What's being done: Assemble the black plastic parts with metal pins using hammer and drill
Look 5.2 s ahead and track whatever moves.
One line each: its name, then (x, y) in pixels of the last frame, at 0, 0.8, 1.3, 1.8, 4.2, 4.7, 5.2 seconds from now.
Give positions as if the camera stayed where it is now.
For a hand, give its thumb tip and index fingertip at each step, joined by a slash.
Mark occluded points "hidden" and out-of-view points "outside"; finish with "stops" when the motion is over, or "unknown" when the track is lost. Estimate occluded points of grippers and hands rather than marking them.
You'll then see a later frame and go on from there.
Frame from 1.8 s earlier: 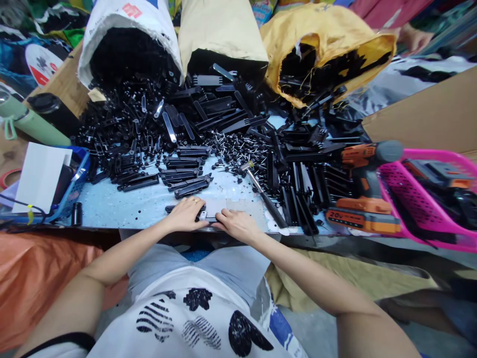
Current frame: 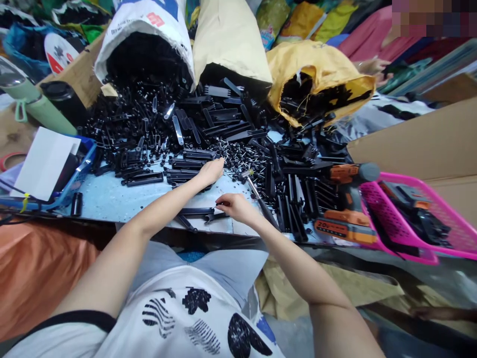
orange and grey cordless drill: (351, 200) (351, 200) (351, 200) (351, 200) (369, 199) (280, 158) (206, 123)
bunch of assembled black plastic parts: (189, 169) (189, 169) (189, 169) (189, 169) (191, 187) stops
small metal pin: (224, 159) (181, 208) (180, 210) hidden hidden hidden hidden
left hand: (219, 169)/(221, 166) (178, 211)/(184, 211) (178, 213)/(183, 211) (196, 223)/(196, 209) (214, 180)/(196, 167) (218, 176)/(208, 163) (217, 177)/(206, 163)
right hand: (218, 207)/(215, 205) (214, 214)/(212, 214) (217, 226)/(211, 214) (219, 226)/(228, 215) (339, 171)/(358, 180) unknown

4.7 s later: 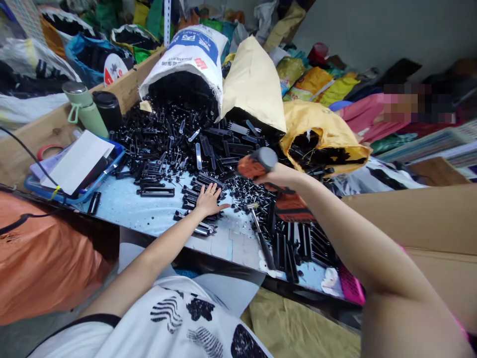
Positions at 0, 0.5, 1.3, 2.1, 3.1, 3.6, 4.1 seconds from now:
orange and grey cordless drill: (288, 203) (228, 157) (213, 172) (204, 191) (244, 179) (259, 175) (258, 187)
left hand: (229, 204)/(220, 188) (227, 204)/(218, 188) (216, 222)/(205, 199) (219, 231)/(207, 205) (210, 193)/(212, 182) (210, 193)/(213, 182) (209, 197)/(214, 186)

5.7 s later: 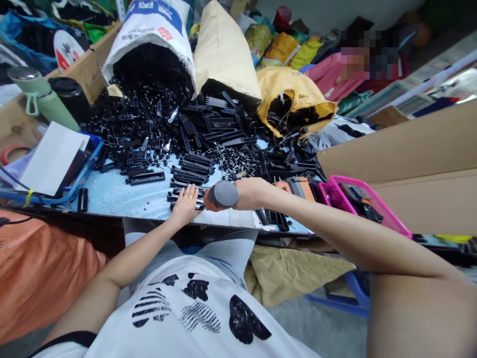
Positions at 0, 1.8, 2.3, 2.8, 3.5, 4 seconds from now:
orange and grey cordless drill: (250, 196) (324, 196) stops
bunch of assembled black plastic parts: (191, 183) (191, 183) (191, 183) (191, 183) (190, 189) (191, 193)

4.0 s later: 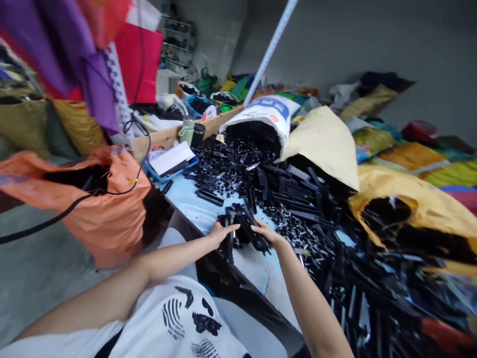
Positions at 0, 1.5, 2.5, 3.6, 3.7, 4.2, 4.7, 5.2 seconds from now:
orange woven sack: (101, 204) (93, 208) (179, 201) stops
black plastic slotted handle: hidden hidden (255, 229) (252, 238) (248, 239) (253, 237) (259, 250) (261, 246)
short black plastic lever: hidden hidden (202, 185) (226, 209) (232, 228) (229, 229) (247, 235) (257, 234)
left hand: (239, 226)/(234, 223) (91, 153)/(75, 145) (208, 188)/(210, 189) (230, 210)/(231, 206) (234, 227)/(237, 224) (232, 230)/(236, 226) (251, 235)/(255, 230) (260, 233)/(264, 227)
right hand: (249, 227)/(245, 218) (117, 201)/(130, 200) (257, 232)/(254, 237) (251, 242)/(256, 234) (246, 245)/(250, 238) (253, 237)/(253, 230) (260, 237)/(257, 227) (263, 240)/(265, 228)

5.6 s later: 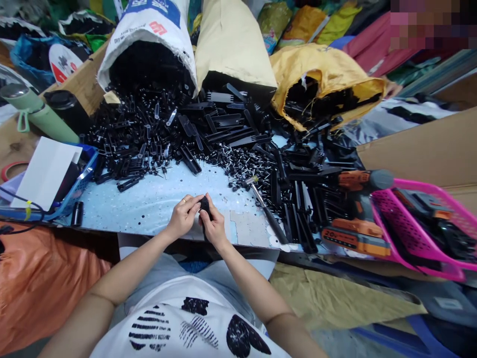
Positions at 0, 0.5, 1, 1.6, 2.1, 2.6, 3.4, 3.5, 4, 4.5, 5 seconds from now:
black plastic slotted handle: (206, 216) (204, 219) (194, 214) (189, 214) (187, 215) (195, 215) stops
short black plastic lever: (200, 206) hidden hidden hidden hidden (185, 228) (185, 228) (185, 228) (185, 228) (185, 230) (182, 225)
black plastic forked blade: hidden hidden (282, 162) (224, 225) (222, 220) (220, 221) (219, 219) (219, 219) (219, 219) (219, 219) (224, 225)
small metal pin: hidden hidden hidden hidden hidden hidden (213, 192) (210, 206) (207, 210) hidden hidden
left hand: (199, 204)/(206, 197) (200, 220)/(214, 218) (196, 215)/(202, 208) (212, 230)/(209, 213) (208, 227)/(205, 213) (192, 182)/(187, 178) (174, 211)/(172, 212) (175, 213)/(173, 213) (175, 210)/(175, 209) (179, 217)/(178, 211) (189, 226)/(183, 230)
right hand: (203, 210)/(206, 193) (281, 171)/(274, 163) (272, 168)/(272, 165) (217, 229)/(223, 224) (216, 223)/(222, 220) (221, 224)/(224, 219) (217, 191)/(215, 190) (215, 204)/(213, 203) (212, 214)/(210, 213) (206, 220)/(202, 211) (182, 220)/(174, 211)

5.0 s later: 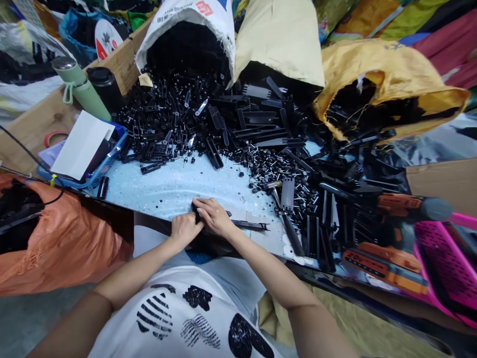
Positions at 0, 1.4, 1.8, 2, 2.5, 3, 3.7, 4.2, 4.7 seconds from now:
black plastic slotted handle: (211, 212) (231, 303) (212, 210) (214, 173) (211, 163) stops
short black plastic lever: (196, 217) (210, 299) hidden hidden hidden hidden hidden hidden hidden
black plastic forked blade: (246, 225) (259, 306) (227, 216) hidden hidden hidden hidden hidden hidden
black plastic slotted handle: (214, 153) (214, 153) (214, 153) (214, 148) (228, 193) (224, 195) (233, 200) (231, 208) (233, 203)
short black plastic lever: hidden hidden hidden hidden hidden (175, 140) (218, 192) (222, 194) (214, 215)
left hand: (204, 219)/(197, 221) (217, 289)/(222, 280) (221, 225)/(227, 205) (218, 183)/(216, 168) (187, 139)/(185, 136) (182, 139)/(184, 139) (215, 194)/(219, 185) (219, 192)/(223, 185) (224, 208)/(222, 209)
right hand: (200, 211)/(192, 202) (263, 299)/(241, 292) (214, 176)/(214, 165) (216, 154)/(220, 137) (230, 197)/(239, 184) (220, 197)/(220, 186) (233, 187)/(227, 177) (230, 199)/(228, 183) (237, 210)/(235, 188)

